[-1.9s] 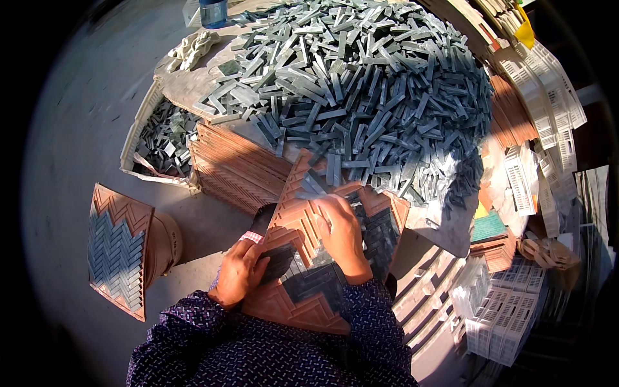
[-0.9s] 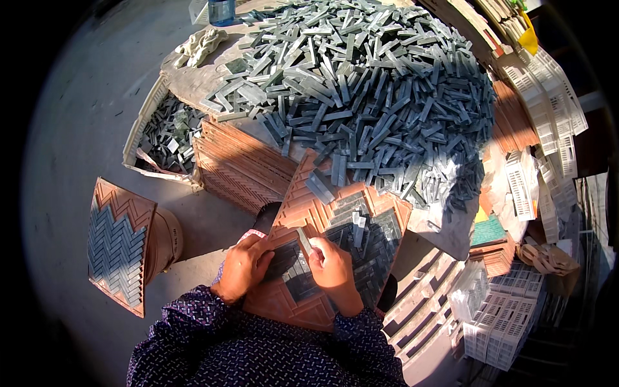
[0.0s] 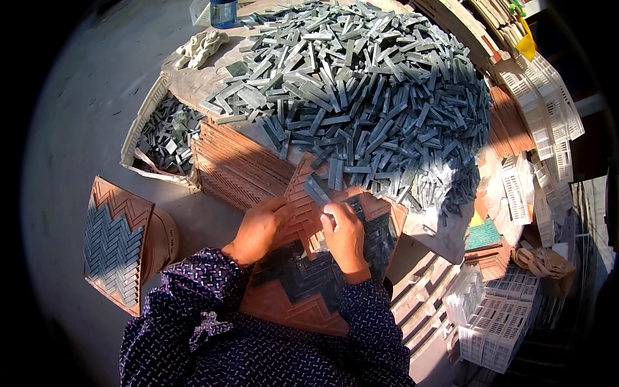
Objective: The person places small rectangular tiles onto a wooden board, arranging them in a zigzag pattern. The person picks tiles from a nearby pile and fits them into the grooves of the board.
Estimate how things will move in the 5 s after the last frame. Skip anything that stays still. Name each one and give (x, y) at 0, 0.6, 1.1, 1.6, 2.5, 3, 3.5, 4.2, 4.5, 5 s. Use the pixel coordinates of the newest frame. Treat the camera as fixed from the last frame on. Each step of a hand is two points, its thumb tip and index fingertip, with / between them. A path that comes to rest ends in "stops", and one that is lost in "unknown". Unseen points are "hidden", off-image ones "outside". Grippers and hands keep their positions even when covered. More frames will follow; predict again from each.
grey rectangular tile: (320, 190) (322, 206) (305, 238) (305, 237) hidden hidden hidden hidden hidden hidden
grey rectangular tile: (314, 193) (313, 195) (283, 238) (284, 238) hidden hidden hidden hidden hidden hidden
dark grey rectangular tile: hidden (321, 183) (321, 183) (321, 183) (320, 184) (287, 232) (289, 231) hidden hidden hidden
grey rectangular tile: (355, 231) (355, 231) (355, 231) (355, 231) (355, 231) (355, 231) (348, 237) (339, 244) (336, 250) (313, 243)
left hand: (290, 220)/(294, 209) (303, 202)/(310, 189) (270, 245)/(271, 233) (270, 249)/(271, 240) (276, 246)/(278, 236) (272, 242)/(273, 232) (273, 241)/(275, 231) (275, 239)/(276, 228) stops
right hand: (321, 217)/(327, 209) (320, 218)/(328, 207) (302, 243)/(311, 233) (304, 239)/(305, 222) (321, 195)/(327, 181) (298, 230)/(295, 222) (308, 224)/(309, 219) (333, 257)/(343, 246) (324, 255)/(335, 242) (311, 241)/(314, 233)

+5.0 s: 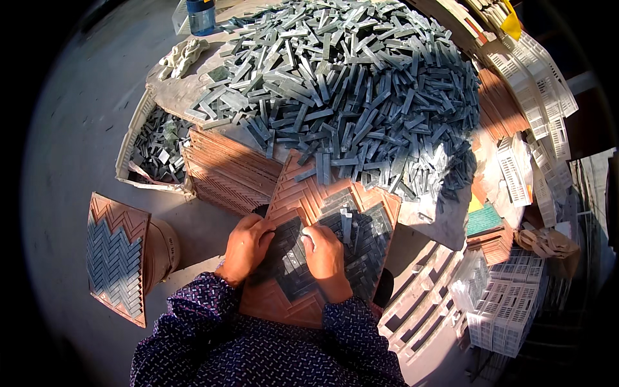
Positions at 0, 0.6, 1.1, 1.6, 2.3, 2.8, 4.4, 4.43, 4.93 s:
pale grey rectangular tile: (344, 221) (350, 223) (337, 226) (311, 223) (304, 216) hidden hidden hidden hidden
pale grey rectangular tile: (348, 227) (348, 227) (348, 227) (348, 227) (348, 227) (360, 234) (306, 207) (306, 208) (309, 213)
left hand: (270, 234)/(271, 226) (338, 217)/(348, 209) (296, 219)/(301, 206) (275, 220)/(276, 212) (276, 223)/(279, 213) (291, 216)/(298, 208) (258, 223)/(257, 220) stops
right hand: (304, 238)/(306, 230) (346, 234)/(354, 229) (339, 232)/(341, 222) (307, 224)/(312, 218) (308, 217)/(306, 203) (353, 244)/(362, 239) (310, 212)/(315, 202) (310, 212)/(315, 202) (308, 203)/(307, 194)

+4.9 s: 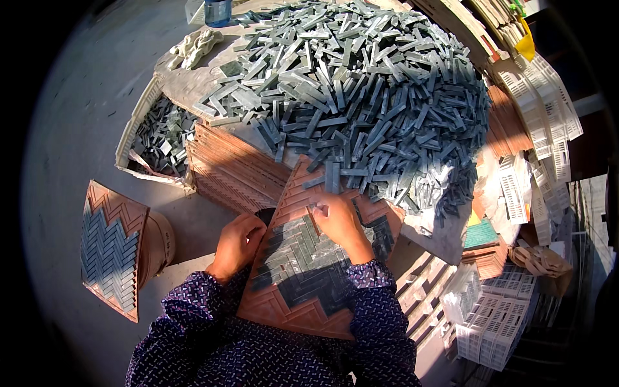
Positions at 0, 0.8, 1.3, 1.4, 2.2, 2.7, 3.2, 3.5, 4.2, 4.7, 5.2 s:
blue-grey rectangular tile: (313, 182) (313, 182) (313, 182) (313, 182) (313, 182) (313, 182) (313, 182) (313, 182) (313, 182) (296, 199) (291, 208)
blue-grey rectangular tile: (336, 178) (336, 178) (336, 185) (337, 191) (327, 206) (322, 201) (320, 208) (321, 212) hidden hidden hidden
left hand: (262, 230)/(262, 227) (288, 204)/(291, 192) (304, 190)/(310, 174) (294, 196)/(298, 183) (280, 224)/(280, 211) (283, 223)/(282, 214) (283, 222)/(285, 212) (283, 218)/(284, 211) (284, 217)/(286, 210) (271, 217)/(274, 211) (282, 218)/(283, 205)
right hand: (313, 210)/(312, 200) (338, 190)/(344, 182) (334, 193)/(336, 188) (335, 197)/(335, 191) (338, 203)/(338, 192) (325, 191)/(330, 188) (318, 199)/(322, 193) (316, 207)/(316, 194) (313, 185)/(323, 181) (312, 191)/(313, 188) (302, 198)/(307, 195)

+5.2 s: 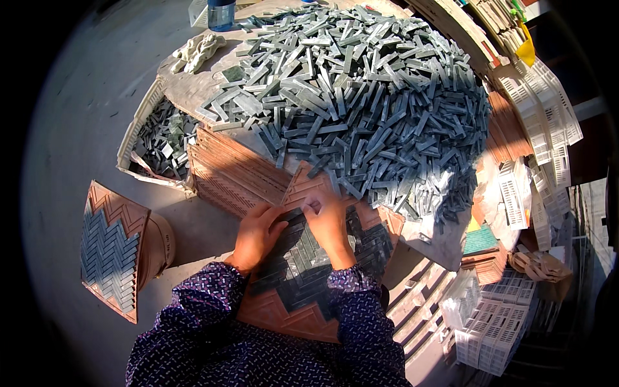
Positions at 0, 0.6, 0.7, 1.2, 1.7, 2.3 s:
blue-grey rectangular tile: (334, 183) (333, 181) (334, 184) (292, 204) (301, 201) (303, 201)
left hand: (283, 224)/(284, 210) (287, 217)/(287, 210) (288, 215)/(289, 209) (280, 215)/(282, 206) (283, 211)/(284, 201) (288, 208)/(289, 203)
right hand: (303, 204)/(308, 201) (331, 196)/(331, 193) (328, 184)/(327, 179) (306, 201)/(300, 196) (314, 201)/(313, 188) (354, 218)/(358, 208)

